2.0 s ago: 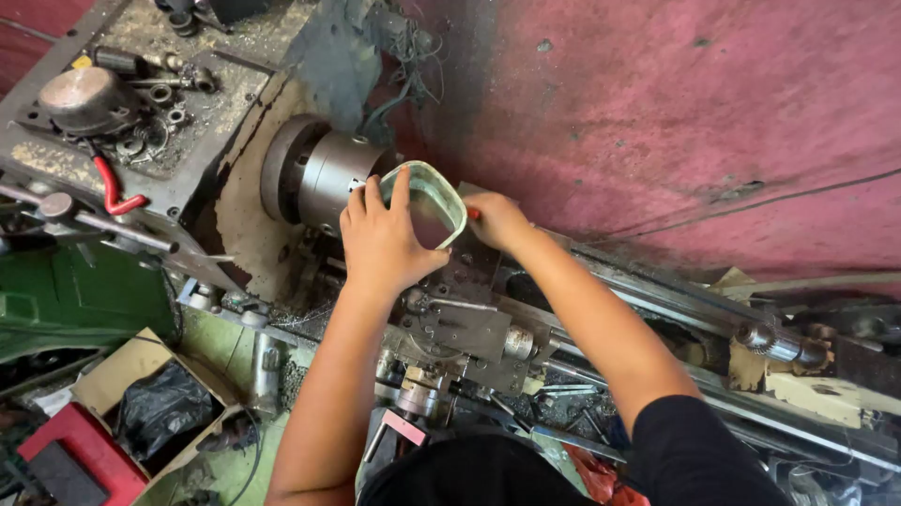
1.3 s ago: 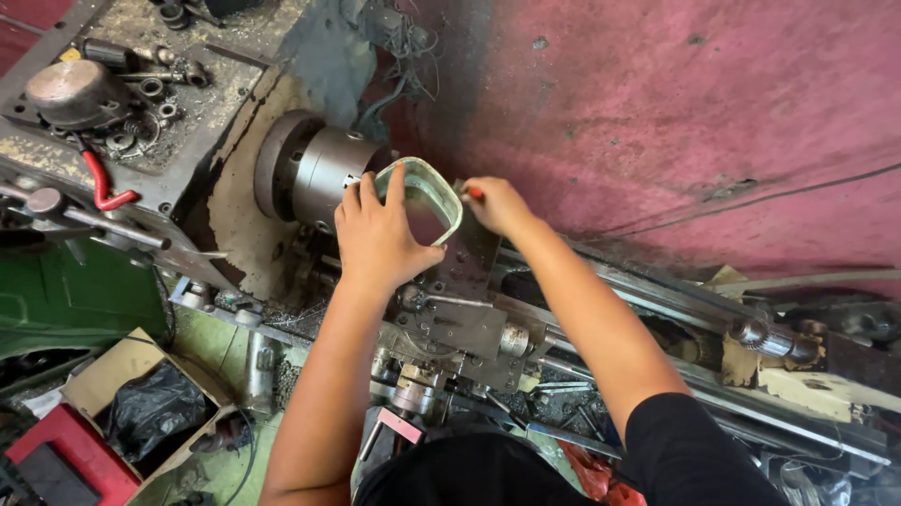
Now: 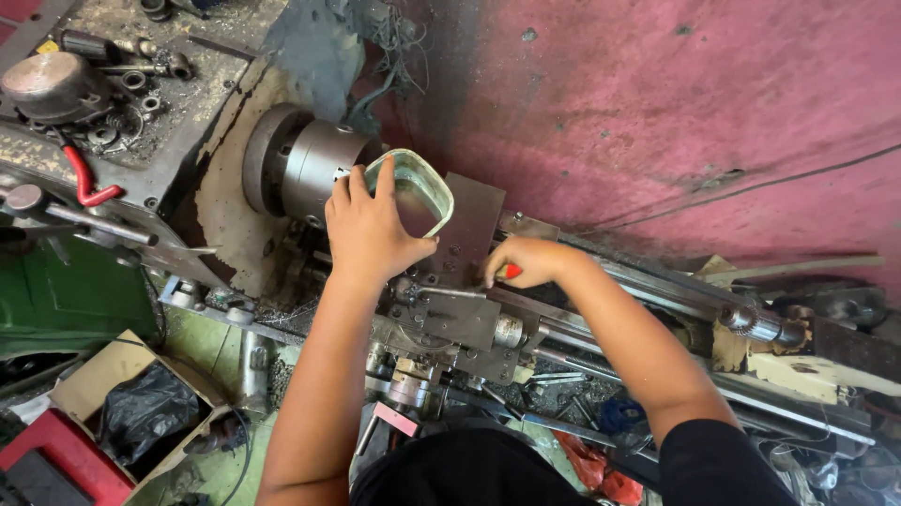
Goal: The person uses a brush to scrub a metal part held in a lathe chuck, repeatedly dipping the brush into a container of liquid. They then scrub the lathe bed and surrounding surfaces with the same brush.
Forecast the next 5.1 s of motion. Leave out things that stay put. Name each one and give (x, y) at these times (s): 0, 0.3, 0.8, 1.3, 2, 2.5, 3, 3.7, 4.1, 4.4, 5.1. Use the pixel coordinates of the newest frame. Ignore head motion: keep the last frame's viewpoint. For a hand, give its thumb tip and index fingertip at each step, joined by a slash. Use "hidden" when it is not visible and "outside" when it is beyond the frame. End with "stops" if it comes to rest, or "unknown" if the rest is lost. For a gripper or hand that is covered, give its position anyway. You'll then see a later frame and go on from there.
translucent square plastic container: (410, 194) (408, 195) (410, 195) (425, 194) (437, 207) (423, 204) (418, 203) (489, 207) (537, 263) (539, 262) (535, 268)
paintbrush with red-tipped handle: (497, 273) (476, 217) (479, 265) (489, 220) (508, 230) (476, 270) (456, 270) (588, 270) (635, 300) stops
left hand: (434, 245)/(385, 160) (433, 245)/(385, 162) (437, 249)/(388, 163) (453, 245)/(406, 162) (461, 257)/(418, 175) (452, 245)/(396, 172) (449, 241)/(391, 172) (500, 262)/(494, 174) (521, 311)/(557, 251) (522, 311)/(563, 252) (525, 313)/(554, 257)
right hand: (503, 284)/(485, 289) (478, 233)/(461, 221) (480, 273)/(471, 268) (482, 231)/(472, 217) (502, 240)/(493, 225) (475, 278)/(466, 269) (455, 271)/(449, 266) (584, 278)/(586, 267) (633, 306)/(641, 297) (630, 315)/(638, 306) (630, 312)/(637, 302)

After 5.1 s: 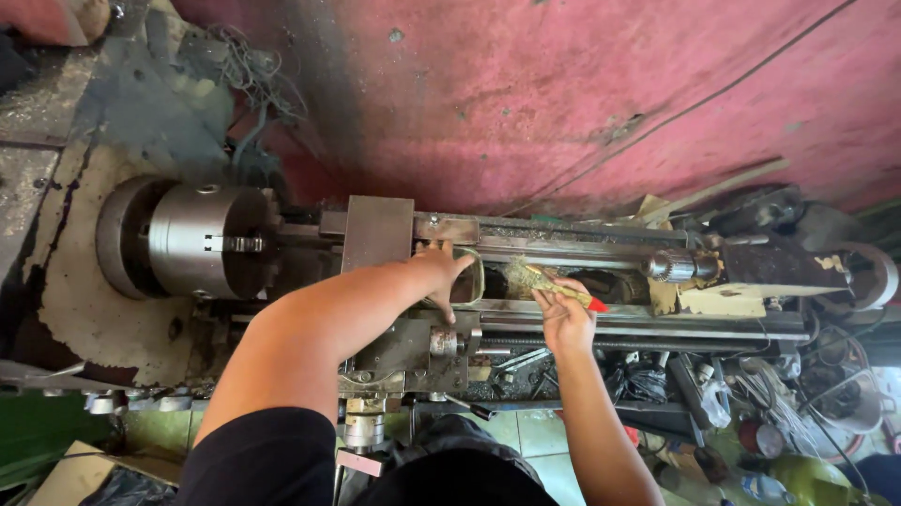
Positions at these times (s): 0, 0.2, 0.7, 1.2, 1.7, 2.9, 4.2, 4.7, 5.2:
translucent square plastic container: (456, 277) (453, 278) (431, 295) stops
paintbrush with red-tipped handle: (555, 285) (553, 280) (430, 245) (363, 220) (365, 294) (365, 241) (423, 205) (470, 160) (504, 177)
left hand: (454, 327)/(472, 261) (469, 313)/(466, 253) (364, 297)/(339, 281) (343, 304)/(337, 306) (339, 308)/(334, 313) (335, 315)/(331, 317) stops
right hand: (557, 295)/(561, 284) (553, 286)/(560, 276) (428, 251)/(418, 242) (366, 230)/(349, 221) (375, 302)/(354, 295) (363, 244)/(353, 235) (422, 210)/(417, 205) (474, 153)/(473, 163) (516, 163)/(510, 177)

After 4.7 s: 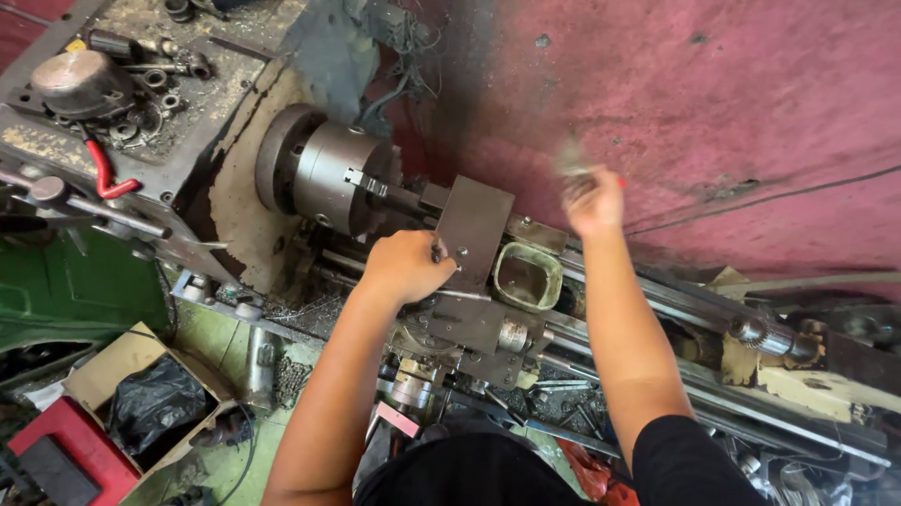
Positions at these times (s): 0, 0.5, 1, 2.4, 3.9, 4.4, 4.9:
paintbrush with red-tipped handle: (588, 169) (614, 194) (542, 194) (534, 241) (503, 259) (509, 246) (521, 230)
left hand: (450, 260)/(443, 263) (447, 263)/(442, 266) (452, 265)/(446, 263) (459, 280)/(465, 248) stops
right hand: (595, 162)/(590, 172) (632, 184)/(619, 196) (541, 197)/(540, 184) (534, 239)/(530, 236) (499, 259)/(497, 254) (503, 247)/(500, 243) (522, 230)/(518, 227)

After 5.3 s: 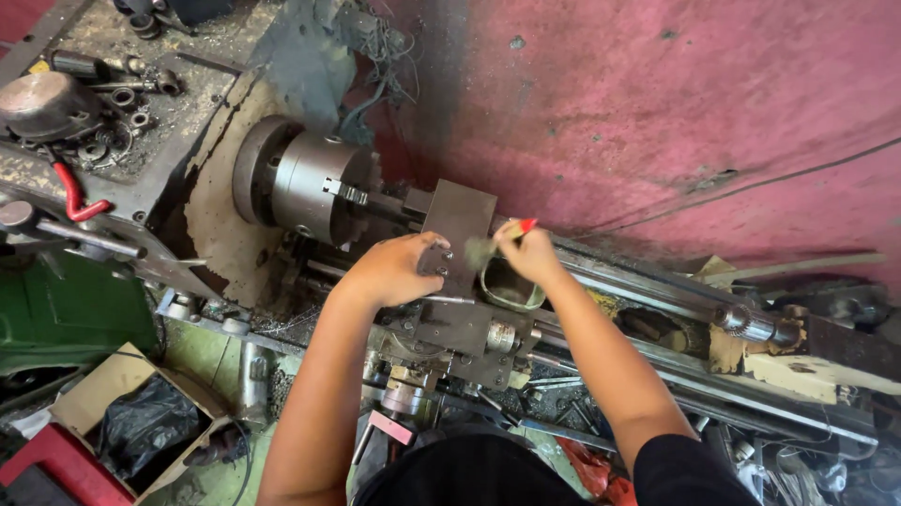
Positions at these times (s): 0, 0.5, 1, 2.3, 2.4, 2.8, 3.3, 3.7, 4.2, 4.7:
paintbrush with red-tipped handle: (500, 239) (498, 225) (496, 218) (477, 223) (455, 249) (473, 212) (464, 234) (485, 198) (467, 183) (489, 180)
left hand: (442, 282)/(446, 249) (440, 282)/(445, 246) (439, 282)/(445, 247) (438, 281)/(443, 246) (442, 281)/(443, 244) (440, 273)/(438, 242) (461, 339)/(464, 266) (457, 334)/(461, 271) (462, 332)/(458, 267) (471, 329)/(457, 267)
right hand: (499, 235)/(495, 239) (501, 224)/(497, 222) (496, 215)/(492, 216) (478, 222)/(473, 223) (454, 252)/(451, 246) (472, 212)/(469, 210) (463, 237)/(456, 229) (483, 199)/(478, 191) (466, 183)/(461, 175) (491, 180)/(486, 174)

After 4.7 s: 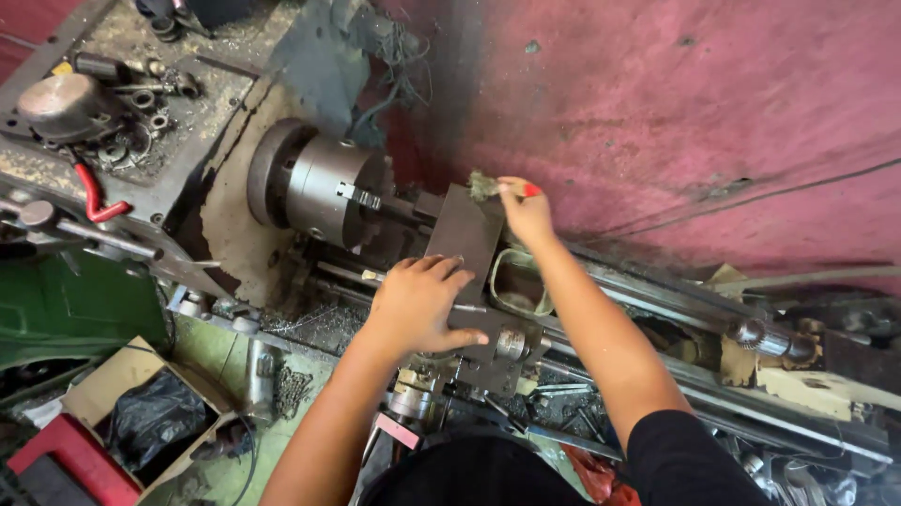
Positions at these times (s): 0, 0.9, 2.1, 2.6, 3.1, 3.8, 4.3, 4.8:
translucent square plastic container: (522, 282) (527, 276) (523, 275) (536, 275) (563, 265) (571, 283) (534, 343) (500, 329)
paintbrush with red-tipped handle: (501, 187) (622, 285) (625, 294) (627, 297) (636, 295) (621, 295) (603, 288) (565, 262)
left hand: (482, 340)/(469, 276) (591, 320)/(555, 262) (552, 298)/(536, 249) (572, 309)/(543, 249) (609, 312)/(567, 232) (597, 356)/(568, 241) (557, 405)/(540, 303) (530, 384)/(498, 293)
right hand: (503, 187)/(498, 181) (627, 283)/(622, 280) (641, 297)/(631, 292) (639, 300)/(631, 295) (648, 296)/(639, 291) (626, 285)/(617, 282) (616, 286)/(606, 282) (580, 263)/(570, 257)

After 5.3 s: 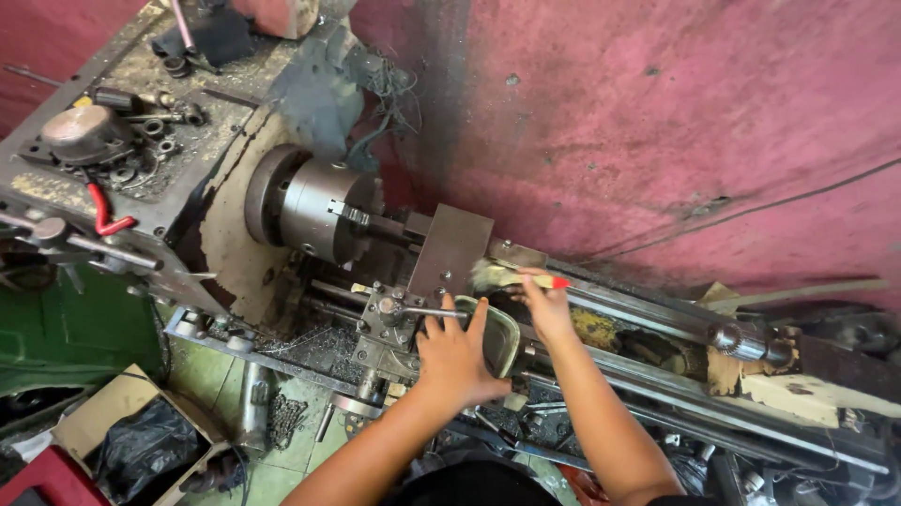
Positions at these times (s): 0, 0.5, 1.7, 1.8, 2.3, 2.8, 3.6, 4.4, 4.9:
translucent square plastic container: (483, 337) (481, 340) (474, 342) (473, 341) (473, 342) (473, 342) (475, 340) (528, 360) (457, 217)
paintbrush with red-tipped handle: (518, 277) (508, 242) (498, 236) (489, 236) (488, 232) (472, 250) (461, 255) (483, 264) (499, 270)
left hand: (509, 392)/(479, 301) (504, 394)/(480, 303) (499, 404)/(473, 300) (499, 403)/(474, 300) (494, 398)/(471, 306) (499, 399)/(474, 306) (497, 395)/(473, 305) (544, 428)/(534, 314) (484, 279)/(456, 175)
right hand: (524, 276)/(521, 268) (510, 239)/(505, 240) (500, 232)/(497, 232) (491, 234)/(487, 233) (487, 230)/(483, 226) (471, 255)/(466, 244) (462, 258)/(456, 250) (485, 266)/(478, 259) (483, 274)/(487, 263)

